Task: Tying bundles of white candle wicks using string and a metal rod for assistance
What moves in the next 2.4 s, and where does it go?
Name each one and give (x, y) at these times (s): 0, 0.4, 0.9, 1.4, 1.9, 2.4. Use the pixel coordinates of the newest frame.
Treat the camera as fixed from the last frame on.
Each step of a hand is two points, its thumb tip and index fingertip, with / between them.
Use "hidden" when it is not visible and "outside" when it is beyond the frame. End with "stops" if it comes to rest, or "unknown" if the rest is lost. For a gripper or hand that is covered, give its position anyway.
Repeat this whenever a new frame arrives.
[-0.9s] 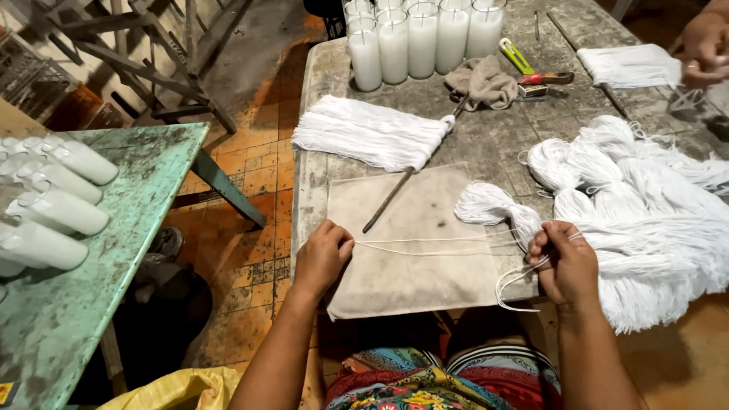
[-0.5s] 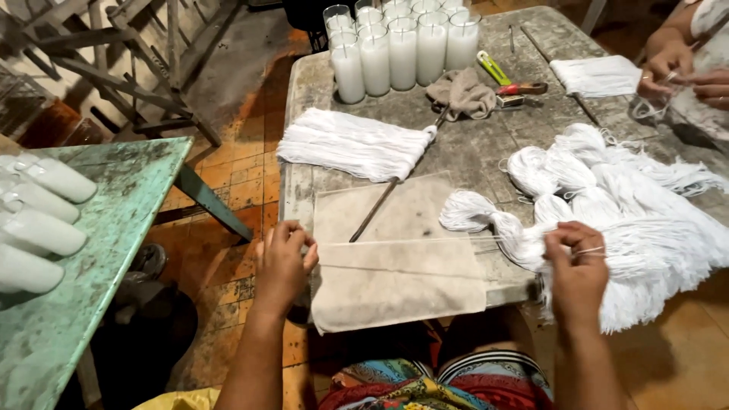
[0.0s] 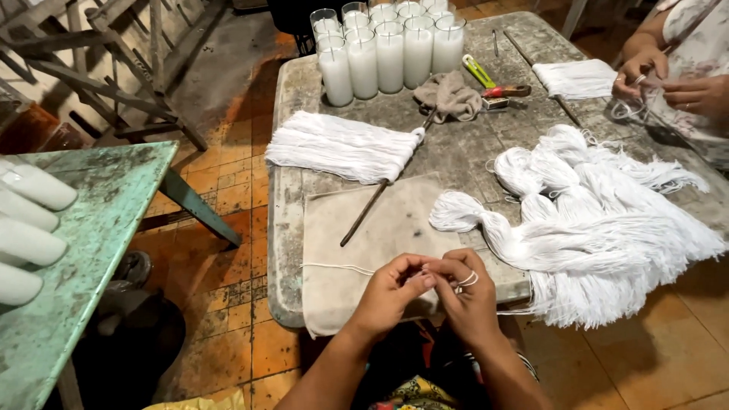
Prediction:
white wick string: (426, 274) (424, 287) (426, 272) (426, 282) (436, 277) (451, 301)
left hand: (431, 279)/(435, 265) (432, 281)/(431, 280) (420, 271)/(420, 268) (427, 280)/(421, 283) (428, 280)/(424, 281) (450, 294)/(443, 289)
right hand: (431, 274)/(428, 268) (434, 277)/(429, 284) (429, 279)/(432, 281) (433, 279)/(432, 279) (453, 270)/(453, 277) (423, 322)/(443, 272)

